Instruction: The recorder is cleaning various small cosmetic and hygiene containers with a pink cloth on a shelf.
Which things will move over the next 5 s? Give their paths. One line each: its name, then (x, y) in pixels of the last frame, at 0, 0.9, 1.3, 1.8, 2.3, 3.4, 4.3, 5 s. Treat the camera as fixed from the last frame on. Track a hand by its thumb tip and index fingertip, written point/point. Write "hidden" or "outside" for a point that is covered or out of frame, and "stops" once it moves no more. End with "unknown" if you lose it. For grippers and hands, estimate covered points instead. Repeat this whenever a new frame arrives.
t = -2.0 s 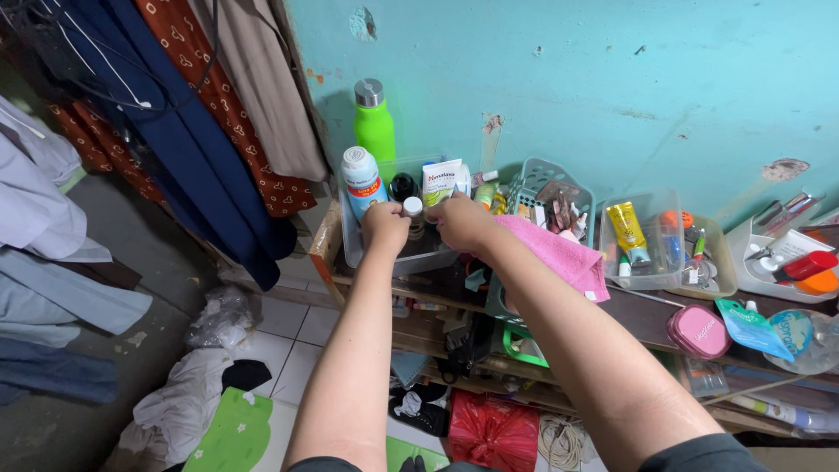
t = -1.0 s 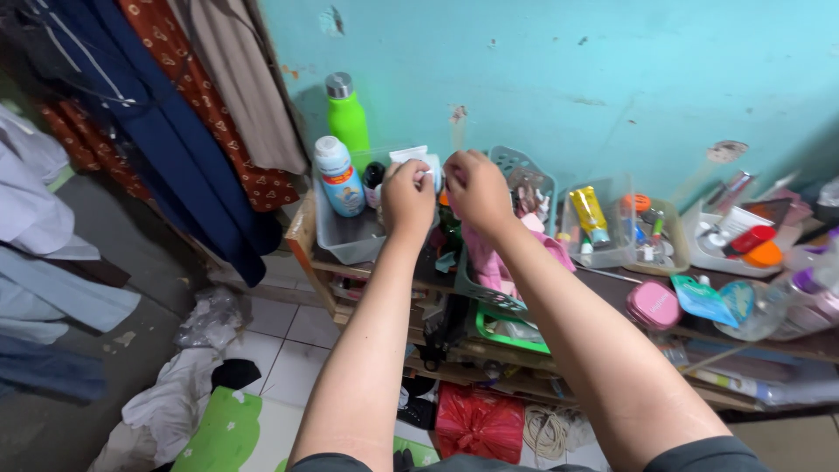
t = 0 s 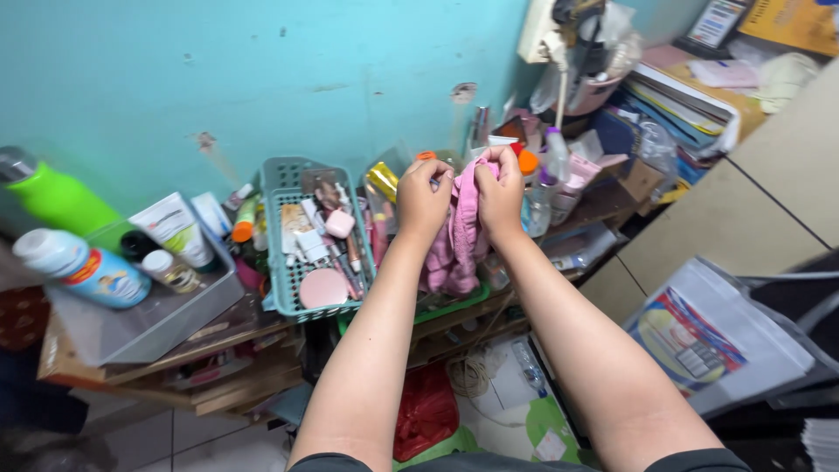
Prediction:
pink cloth: (458, 233) (595, 254) (610, 247) (612, 244) (604, 243) (611, 241) (509, 246) (463, 208)
clear micellar water bottle with pink cap: hidden (587, 190) (590, 194) (586, 195) (589, 197) (605, 191) (482, 175) (436, 169)
left hand: (449, 172)/(447, 170) (583, 199)/(580, 196) (591, 204)/(587, 177) (586, 203)/(573, 183) (586, 201)/(579, 189) (614, 184)/(609, 156) (458, 162)/(487, 163) (417, 157)/(453, 149)
right hand: (479, 163)/(481, 159) (609, 197)/(610, 195) (621, 198)/(616, 201) (613, 196)/(610, 198) (607, 197)/(611, 206) (656, 180)/(643, 178) (499, 209)/(515, 166) (447, 203)/(441, 156)

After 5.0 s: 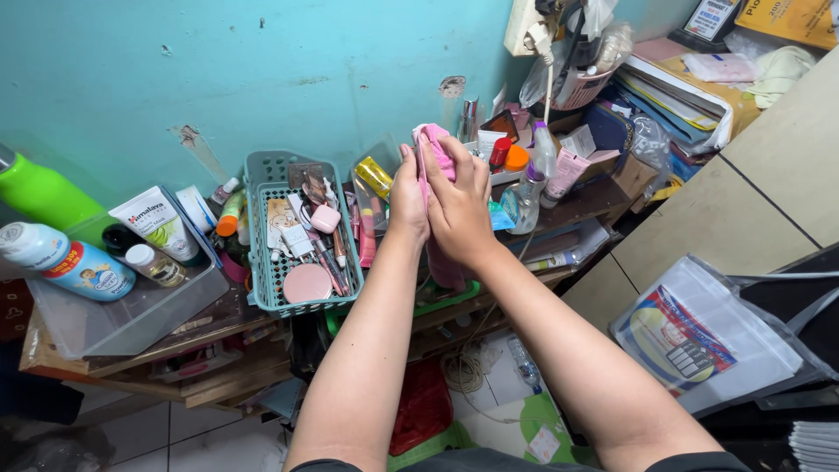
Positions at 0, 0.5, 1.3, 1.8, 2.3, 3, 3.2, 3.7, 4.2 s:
pink cloth: (439, 197) (420, 181) (403, 193) (403, 230) (409, 221) (407, 226) (386, 229) (363, 240) (377, 247)
clear micellar water bottle with pink cap: (421, 157) (407, 156) (390, 153) hidden hidden (382, 212) (363, 188) (334, 168) (342, 163)
left hand: (401, 145)/(439, 137) (393, 146)/(423, 139) (362, 142)/(397, 137) (370, 153)/(403, 152) (377, 168)/(400, 180) (357, 165)/(378, 191) (331, 160)/(363, 176) (293, 153)/(332, 162) (302, 148)/(340, 156)
right hand: (429, 193)/(422, 144) (412, 179)/(411, 131) (405, 190)/(410, 146) (387, 141)/(389, 121) (364, 137)/(382, 146) (369, 136)/(378, 153) (367, 144)/(360, 142) (358, 195)/(352, 165) (386, 199)/(366, 194)

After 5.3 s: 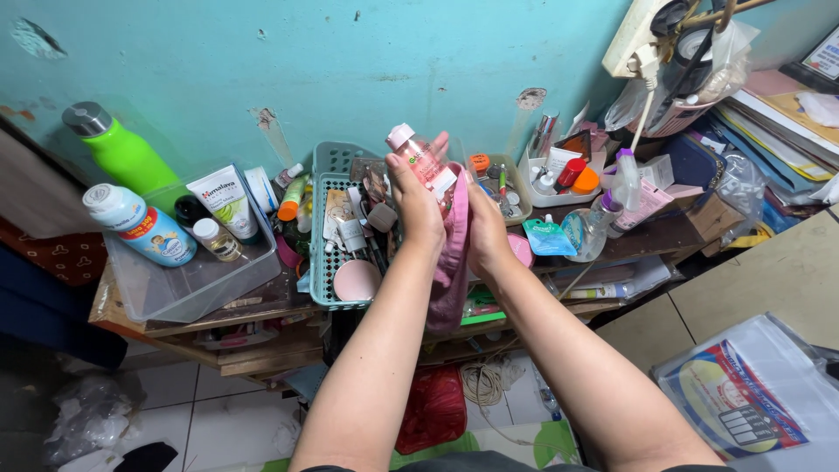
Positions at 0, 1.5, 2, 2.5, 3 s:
clear micellar water bottle with pink cap: (422, 163) (439, 160) (427, 150) (429, 144) (432, 144)
left hand: (385, 157)/(416, 134) (434, 170)/(440, 148) (414, 153)/(420, 134) (419, 154)/(435, 134) (438, 160)/(416, 124)
right hand: (475, 179)/(455, 168) (457, 161)/(453, 130) (447, 189)/(455, 152) (438, 172)/(444, 129) (455, 162)/(439, 163)

